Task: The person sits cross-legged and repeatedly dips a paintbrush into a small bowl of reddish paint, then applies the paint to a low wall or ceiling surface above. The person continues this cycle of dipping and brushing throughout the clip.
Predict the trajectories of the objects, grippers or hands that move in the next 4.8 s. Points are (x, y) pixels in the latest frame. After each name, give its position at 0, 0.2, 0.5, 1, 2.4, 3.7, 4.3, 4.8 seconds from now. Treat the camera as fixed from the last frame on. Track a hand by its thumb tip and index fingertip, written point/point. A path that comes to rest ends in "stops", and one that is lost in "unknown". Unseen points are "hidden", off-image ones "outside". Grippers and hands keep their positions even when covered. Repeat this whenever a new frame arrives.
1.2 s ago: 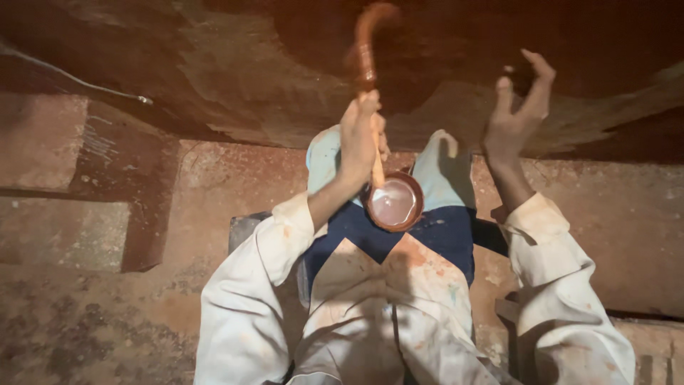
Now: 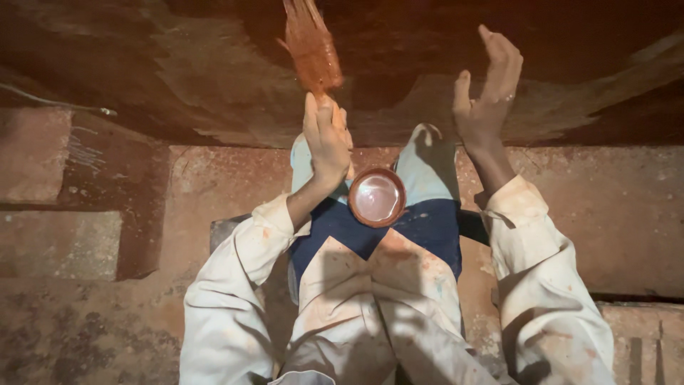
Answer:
wide orange paintbrush: (320, 81) (323, 63) (358, 100) (351, 64) (343, 114) (359, 95) (350, 105) (350, 81)
left hand: (322, 97)/(332, 102) (332, 91)/(333, 86) (355, 114)/(358, 125) (350, 86)/(347, 96) (346, 119)/(349, 127) (358, 107)/(358, 117) (350, 111)/(356, 123) (349, 97)/(350, 107)
right hand: (468, 75)/(484, 33) (465, 76)/(481, 34) (464, 76)/(479, 34) (464, 74)/(478, 34) (442, 82)/(453, 44) (422, 103)/(422, 65) (424, 105)/(424, 79) (418, 106)/(425, 80)

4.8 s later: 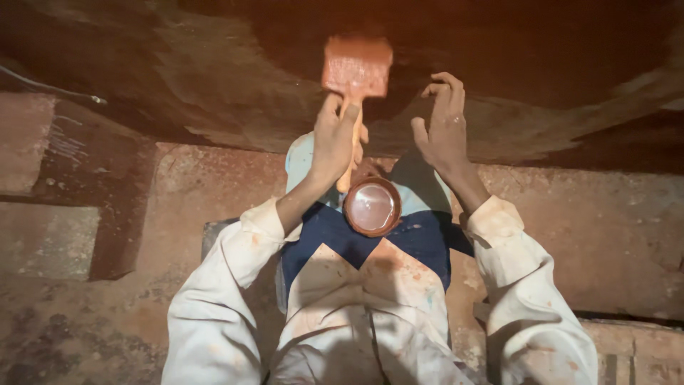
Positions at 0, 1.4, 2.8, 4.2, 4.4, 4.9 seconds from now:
wide orange paintbrush: (355, 90) (334, 77) (352, 135) (384, 68) (369, 80) (364, 109)
left hand: (353, 105)/(353, 115) (329, 90)/(337, 101) (350, 130)/(361, 143) (376, 94)/(378, 110) (363, 99)/(367, 113) (359, 119)/(364, 130)
right hand: (420, 119)/(428, 94) (404, 114)/(426, 90) (415, 104)/(433, 79) (431, 79)/(462, 36) (421, 73)/(450, 28) (434, 80)/(458, 37)

